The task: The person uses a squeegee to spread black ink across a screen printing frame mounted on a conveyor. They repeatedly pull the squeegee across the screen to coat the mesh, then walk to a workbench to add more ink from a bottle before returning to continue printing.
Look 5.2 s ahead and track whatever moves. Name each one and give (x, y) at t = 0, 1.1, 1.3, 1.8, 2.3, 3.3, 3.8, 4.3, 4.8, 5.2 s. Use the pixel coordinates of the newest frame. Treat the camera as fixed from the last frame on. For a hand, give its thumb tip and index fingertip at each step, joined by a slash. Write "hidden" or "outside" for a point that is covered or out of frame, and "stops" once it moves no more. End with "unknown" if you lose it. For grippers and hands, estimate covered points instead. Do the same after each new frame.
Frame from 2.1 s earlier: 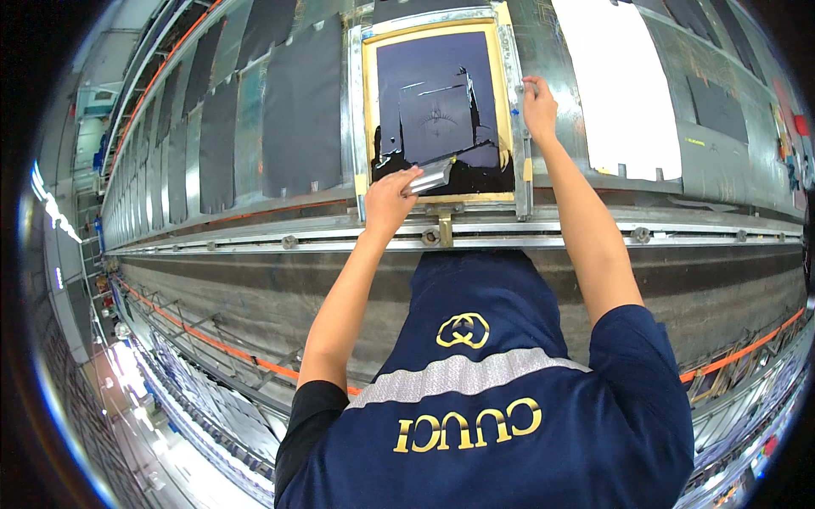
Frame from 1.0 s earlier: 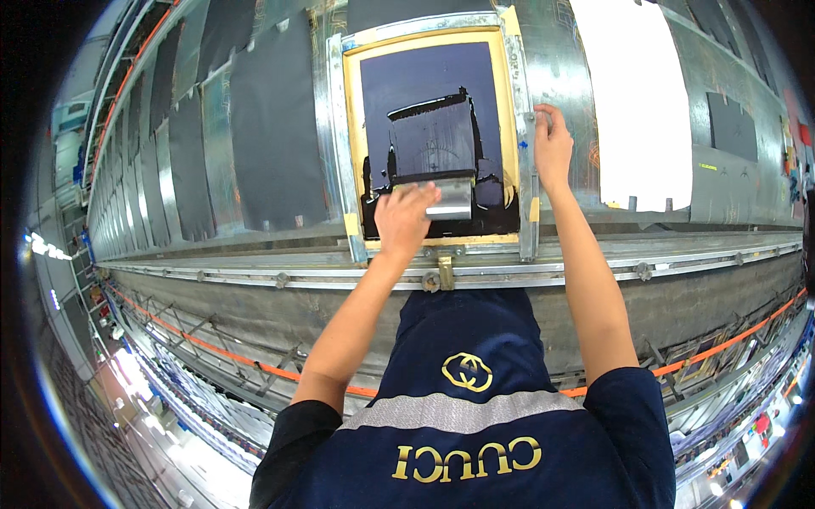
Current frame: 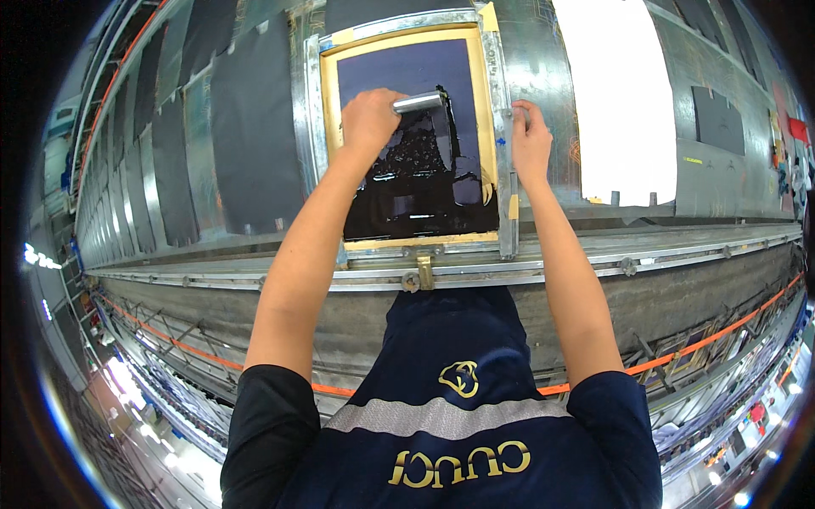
metal-handled squeegee: (410, 104) (272, 234) (264, 238) (252, 167) (262, 200) (271, 198) (230, 233) (188, 252) (176, 190) (183, 219)
screen printing frame with yellow tape: (413, 136) (253, 164) (255, 171) (261, 170) (266, 167) (273, 166) (229, 174) (185, 199) stops
left hand: (394, 110)/(403, 96) (262, 252)/(267, 229) (253, 256)/(258, 235) (241, 177)/(247, 161) (253, 207)/(258, 195) (260, 202)/(269, 193) (229, 246)/(227, 229) (190, 260)/(186, 248) (174, 199)/(176, 192) (181, 224)/(181, 217)
right hand: (519, 112)/(516, 107) (317, 133)/(321, 129) (316, 138)/(317, 135) (323, 134)/(326, 130) (329, 135)/(333, 131) (338, 130)/(341, 128) (265, 139)/(268, 135) (204, 176)/(208, 172) stops

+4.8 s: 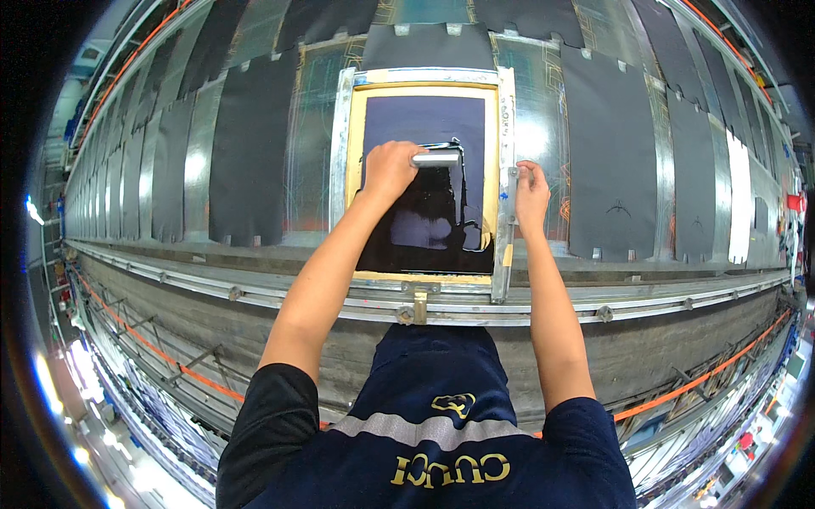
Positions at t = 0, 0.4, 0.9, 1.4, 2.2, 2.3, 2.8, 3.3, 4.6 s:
metal-handled squeegee: (428, 158) (427, 210) (423, 235) (430, 209) (259, 241) (251, 245) (251, 185) (250, 220) (244, 240)
screen printing frame with yellow tape: (424, 181) (425, 178) (423, 178) (425, 181) (262, 180) stops
left hand: (410, 170)/(424, 161) (409, 217)/(424, 205) (411, 230)/(425, 224) (415, 210)/(431, 203) (256, 253)/(260, 236) (246, 255)/(251, 239) (241, 195)/(250, 185) (244, 223)/(249, 213) (240, 249)/(244, 235)
right hand: (524, 169)/(521, 166) (526, 168)/(523, 166) (525, 168)/(522, 166) (525, 166)/(521, 165) (331, 161)/(334, 159) (319, 161)/(323, 161) (318, 164)/(322, 162) (320, 163)/(324, 161) (313, 151)/(313, 150)

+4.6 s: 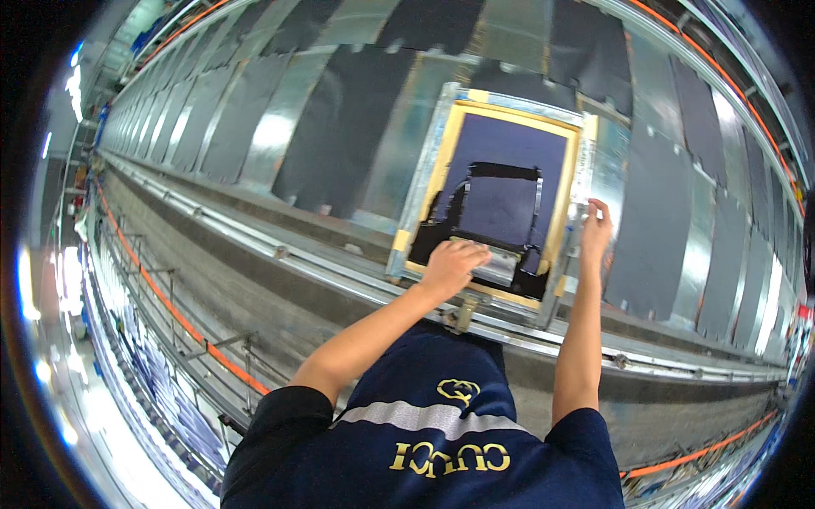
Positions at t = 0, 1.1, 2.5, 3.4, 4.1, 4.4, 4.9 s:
metal-handled squeegee: (484, 261) (332, 163) (343, 153) (228, 182) (242, 128) (225, 171) (230, 167)
screen printing frame with yellow tape: (495, 200) (342, 160) (342, 161) (245, 140) stops
left hand: (470, 269)/(489, 256) (319, 166)/(332, 160) (332, 152)/(343, 151) (224, 189)/(229, 177) (233, 135)/(241, 129) (223, 167)/(227, 164) (227, 163)/(232, 161)
right hand: (592, 205)/(588, 202) (415, 160)/(415, 160) (415, 161)/(416, 162) (283, 133)/(286, 133) stops

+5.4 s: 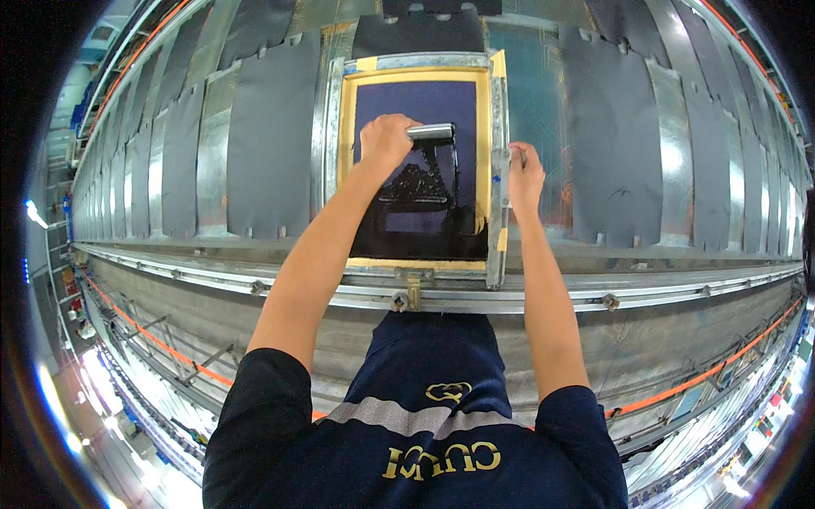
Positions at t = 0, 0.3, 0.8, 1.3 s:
metal-handled squeegee: (423, 131) (419, 227) (310, 233) (272, 249)
screen printing frame with yellow tape: (416, 164) (413, 166) (301, 166) (281, 175)
left hand: (406, 136)/(419, 130) (405, 229)/(420, 218) (304, 245)/(310, 224) (266, 256)/(273, 242)
right hand: (517, 150)/(514, 148) (521, 146)/(516, 143) (389, 136)/(390, 134) (348, 148)/(352, 147)

